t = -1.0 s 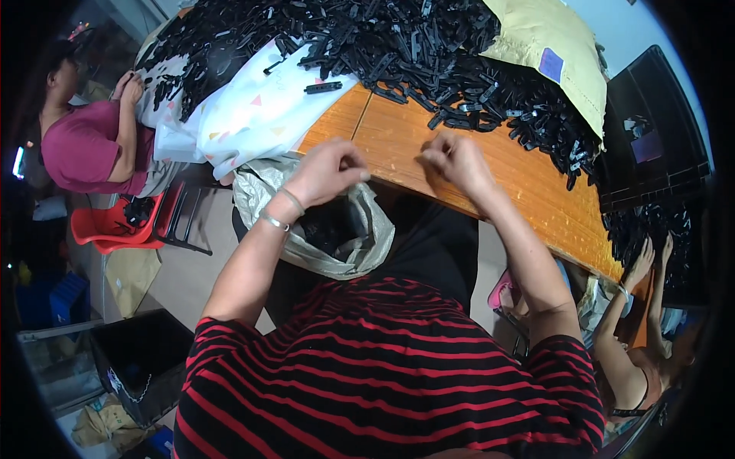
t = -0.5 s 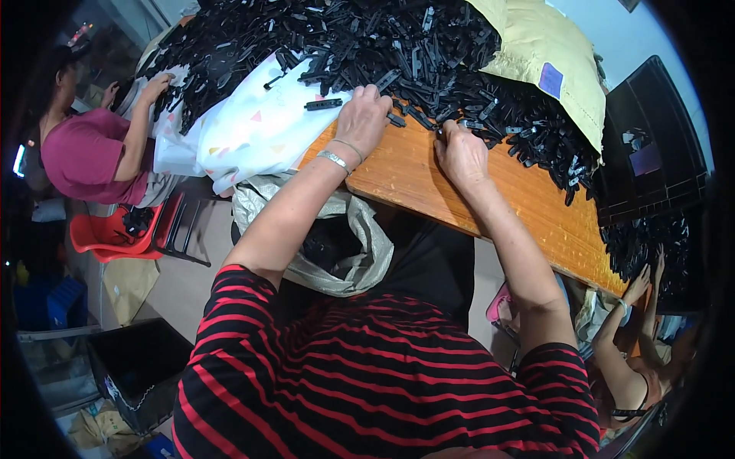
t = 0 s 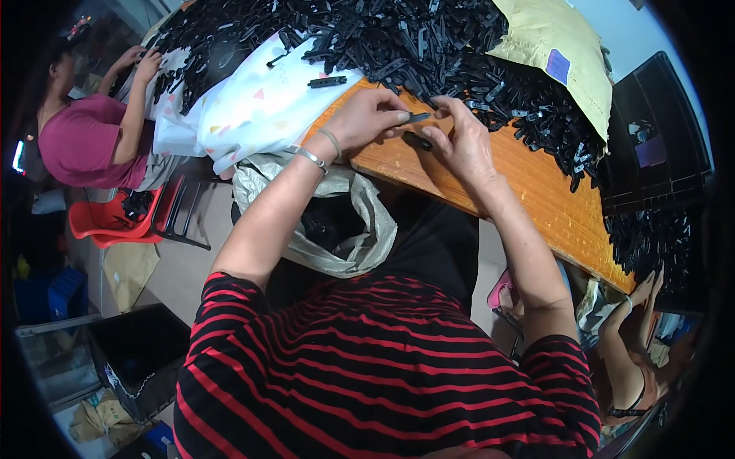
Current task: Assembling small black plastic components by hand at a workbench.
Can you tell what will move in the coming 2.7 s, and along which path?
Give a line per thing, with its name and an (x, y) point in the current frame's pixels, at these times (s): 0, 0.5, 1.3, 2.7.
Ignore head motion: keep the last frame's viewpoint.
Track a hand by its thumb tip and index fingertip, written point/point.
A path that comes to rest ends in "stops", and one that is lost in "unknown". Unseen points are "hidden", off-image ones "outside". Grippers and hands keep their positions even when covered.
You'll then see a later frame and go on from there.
black plastic clip strip: (416, 118) (420, 139) (391, 161) hidden
black plastic clip base: (417, 141) (419, 145) (391, 166) hidden
black plastic clip with metal insert: hidden (404, 93) (404, 93) (422, 133)
left hand: (405, 116)/(402, 116) (413, 130)/(408, 126) (379, 153)/(368, 149) (417, 107)/(402, 93)
right hand: (429, 126)/(437, 116) (432, 139)/(434, 147) (441, 142)/(449, 149) (431, 118)/(436, 104)

